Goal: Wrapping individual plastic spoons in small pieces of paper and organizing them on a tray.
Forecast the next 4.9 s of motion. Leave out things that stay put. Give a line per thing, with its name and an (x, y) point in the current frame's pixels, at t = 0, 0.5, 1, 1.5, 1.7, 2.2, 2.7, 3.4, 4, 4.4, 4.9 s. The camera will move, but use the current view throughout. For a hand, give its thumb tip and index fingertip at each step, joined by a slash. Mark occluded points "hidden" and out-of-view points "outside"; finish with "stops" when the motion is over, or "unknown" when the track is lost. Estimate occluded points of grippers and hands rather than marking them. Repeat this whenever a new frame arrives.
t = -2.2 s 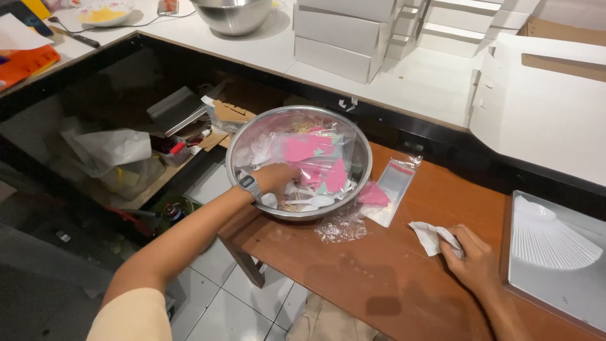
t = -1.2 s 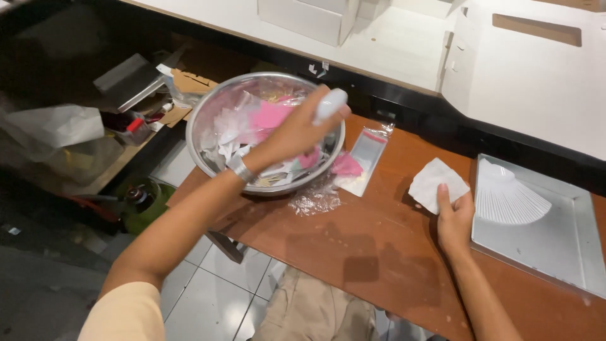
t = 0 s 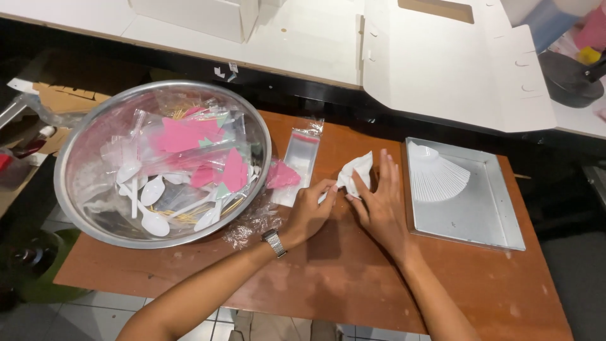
white paper tissue: (355, 174) (351, 178) (380, 172) (346, 183) (355, 180) (354, 176) (349, 181) (373, 170) (351, 179) (345, 181) (361, 175)
white plastic spoon: (331, 190) (331, 185) (340, 181) (332, 197) (339, 196) (336, 190) (332, 194) (353, 198) (339, 192) (346, 193) (354, 202)
left hand: (333, 188)/(340, 191) (332, 186)/(337, 187) (336, 186)/(341, 187) (332, 197)/(335, 205) (342, 196)/(348, 201) (338, 192)/(342, 192) (333, 193)/(335, 195) (353, 200)/(355, 206) (343, 191)/(341, 199) (346, 194)/(344, 207) (354, 200)/(355, 212)
right hand: (347, 194)/(352, 171) (345, 198)/(340, 181) (384, 191)/(375, 174) (354, 208)/(348, 188) (367, 192)/(373, 168) (355, 199)/(354, 177) (347, 208)/(347, 185) (388, 185)/(390, 172) (360, 196)/(360, 186) (357, 198)/(353, 181) (370, 192)/(372, 174)

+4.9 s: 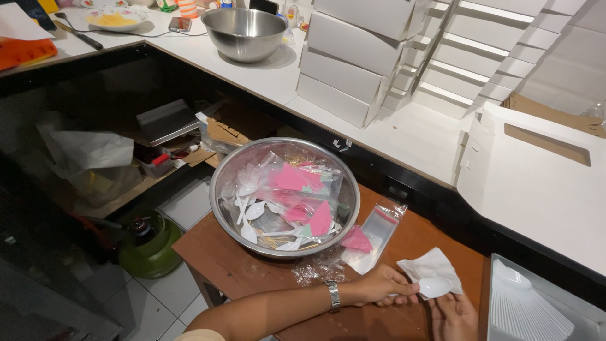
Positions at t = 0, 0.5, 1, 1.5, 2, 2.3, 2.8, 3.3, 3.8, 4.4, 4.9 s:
white paper tissue: (431, 270) (422, 268) (410, 267) (415, 262) (422, 257) (418, 259) (443, 282) (417, 294) (419, 292) (415, 288) (440, 294)
white plastic spoon: (419, 290) (408, 272) (406, 272) (404, 272) (402, 272) (406, 270) (413, 267) (418, 281) (412, 279) (409, 275) (401, 257)
left hand: (420, 287)/(417, 301) (413, 277)/(396, 288) (400, 292)/(402, 299) (403, 276)/(399, 291) (404, 272)/(401, 285) (402, 275)/(396, 289) (412, 267)/(413, 266) (417, 285)/(416, 277) (422, 290)/(421, 284) (416, 281)/(413, 268) (404, 252)/(382, 250)
right hand: (437, 290)/(443, 274) (426, 291)/(432, 279) (412, 296)/(412, 268) (416, 292)/(416, 271) (411, 293)/(417, 268) (413, 291)/(417, 267) (445, 283)/(447, 288) (422, 289)/(430, 279) (416, 291)/(424, 272) (420, 288)/(423, 281) (448, 290)/(447, 285)

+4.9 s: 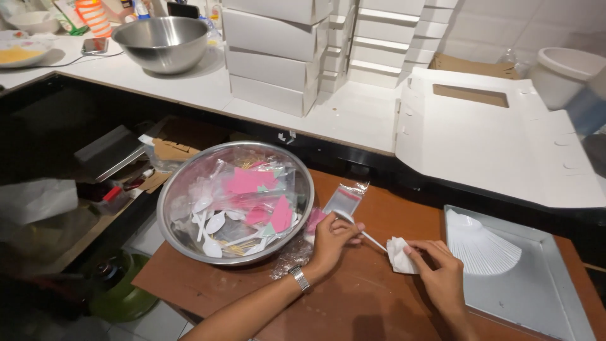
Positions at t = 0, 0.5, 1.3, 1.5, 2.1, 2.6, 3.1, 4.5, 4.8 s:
white paper tissue: (401, 256) (383, 265) (390, 266) (393, 262) (391, 265) (405, 271) (390, 262) stops
white plastic spoon: (361, 231) (374, 250) (361, 244) (366, 243) (392, 239) (436, 233) (514, 232) (485, 219) (486, 220)
left hand: (362, 225)/(343, 229) (378, 249)/(369, 253) (364, 230)/(356, 221) (371, 236)/(365, 229) (393, 278)/(385, 256) (391, 286)/(389, 281) (378, 259)/(383, 264) (377, 260)/(369, 268) (377, 261)/(370, 267)
right hand: (407, 250)/(406, 246) (385, 259)/(375, 253) (373, 265)/(375, 247) (382, 256)/(380, 254) (388, 250)/(381, 244) (429, 237)/(423, 233) (522, 238)/(517, 231) (496, 225)/(480, 216) (482, 221)/(477, 220)

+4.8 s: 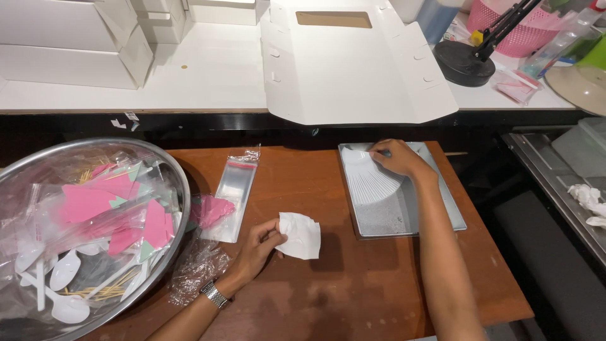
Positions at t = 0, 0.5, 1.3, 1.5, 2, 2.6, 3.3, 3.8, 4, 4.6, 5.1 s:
white paper tissue: (299, 236) (300, 236) (301, 237) (301, 237) (360, 279) (355, 271) (307, 226) (324, 251) (325, 247) (294, 262) (287, 264)
left hand: (286, 235)/(280, 245) (286, 235)/(281, 246) (286, 236)/(281, 246) (287, 238)/(278, 248) (341, 282)/(333, 281) (342, 274)/(339, 268) (294, 224)/(288, 220) (221, 335)/(235, 321) (71, 268)/(72, 287) (81, 276)/(58, 258) (92, 253)/(94, 244)
right hand: (371, 154)/(367, 153) (366, 154)/(361, 151) (359, 162)/(362, 154) (358, 161)/(360, 158) (357, 161)/(360, 156) (359, 156)/(355, 153) (322, 200)/(315, 169) (307, 247)/(321, 247) (310, 243)/(320, 247) (286, 254)/(293, 254) (281, 259)/(287, 257)

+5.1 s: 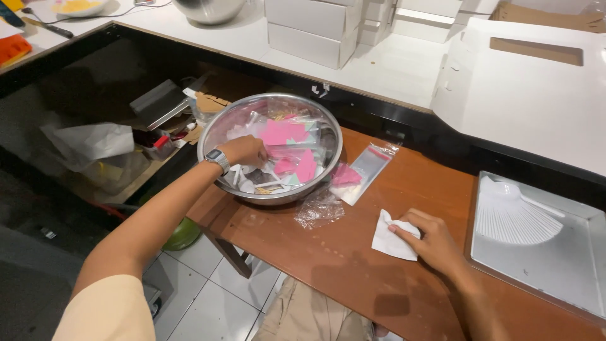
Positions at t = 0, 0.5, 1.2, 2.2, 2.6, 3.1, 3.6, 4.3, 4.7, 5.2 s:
white paper tissue: (394, 236) (393, 237) (408, 217) (449, 190) (408, 180) (406, 180) (401, 191) (422, 178) (450, 184) (405, 178)
white plastic spoon: hidden (270, 167) (359, 162) (394, 197) (387, 197) (385, 197) (385, 201) (392, 197) (389, 179) (377, 200)
left hand: (264, 167)/(265, 163) (261, 171)/(261, 164) (370, 171)/(350, 167) (392, 200)/(392, 206) (387, 202)/(386, 203) (386, 201)/(386, 203) (386, 203)/(386, 206) (389, 203)/(389, 207) (382, 179)/(392, 187) (386, 201)/(391, 200)
right hand: (391, 228)/(396, 231) (391, 227)/(395, 229) (412, 208)/(414, 215) (466, 198)/(464, 192) (408, 200)/(412, 174) (385, 215)/(418, 171) (399, 214)/(399, 191) (433, 195)/(424, 177) (469, 199)/(465, 181) (403, 196)/(396, 179)

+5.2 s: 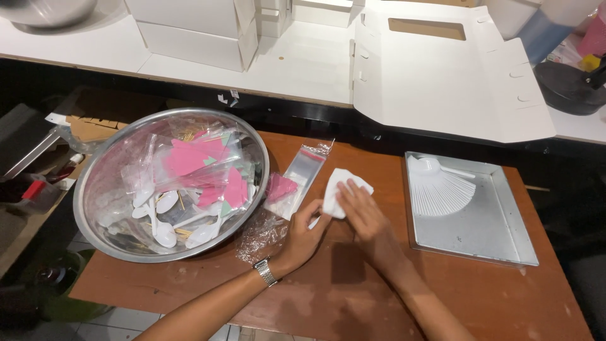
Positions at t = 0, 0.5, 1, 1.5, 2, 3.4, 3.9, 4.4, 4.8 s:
white paper tissue: (344, 191) (380, 176) (394, 182) (341, 198) (337, 212) (347, 233) (334, 231) (352, 226) (329, 202)
white plastic spoon: (320, 213) (335, 199) (333, 195) (336, 208) (328, 197) (344, 212) (336, 209) (323, 208) (334, 220)
left hand: (329, 213)/(334, 210) (330, 203)/(335, 199) (323, 199)/(332, 198) (338, 214)/(338, 204) (329, 203)/(325, 194) (341, 219)/(345, 206) (330, 203)/(334, 202) (323, 193)/(329, 203) (330, 203)/(332, 210)
right hand: (347, 211)/(335, 195) (396, 196)/(383, 175) (408, 195)/(400, 174) (345, 216)/(339, 202) (343, 215)/(337, 196) (345, 217)/(344, 210) (340, 219)/(339, 231) (359, 215)/(353, 223) (344, 219)/(347, 212)

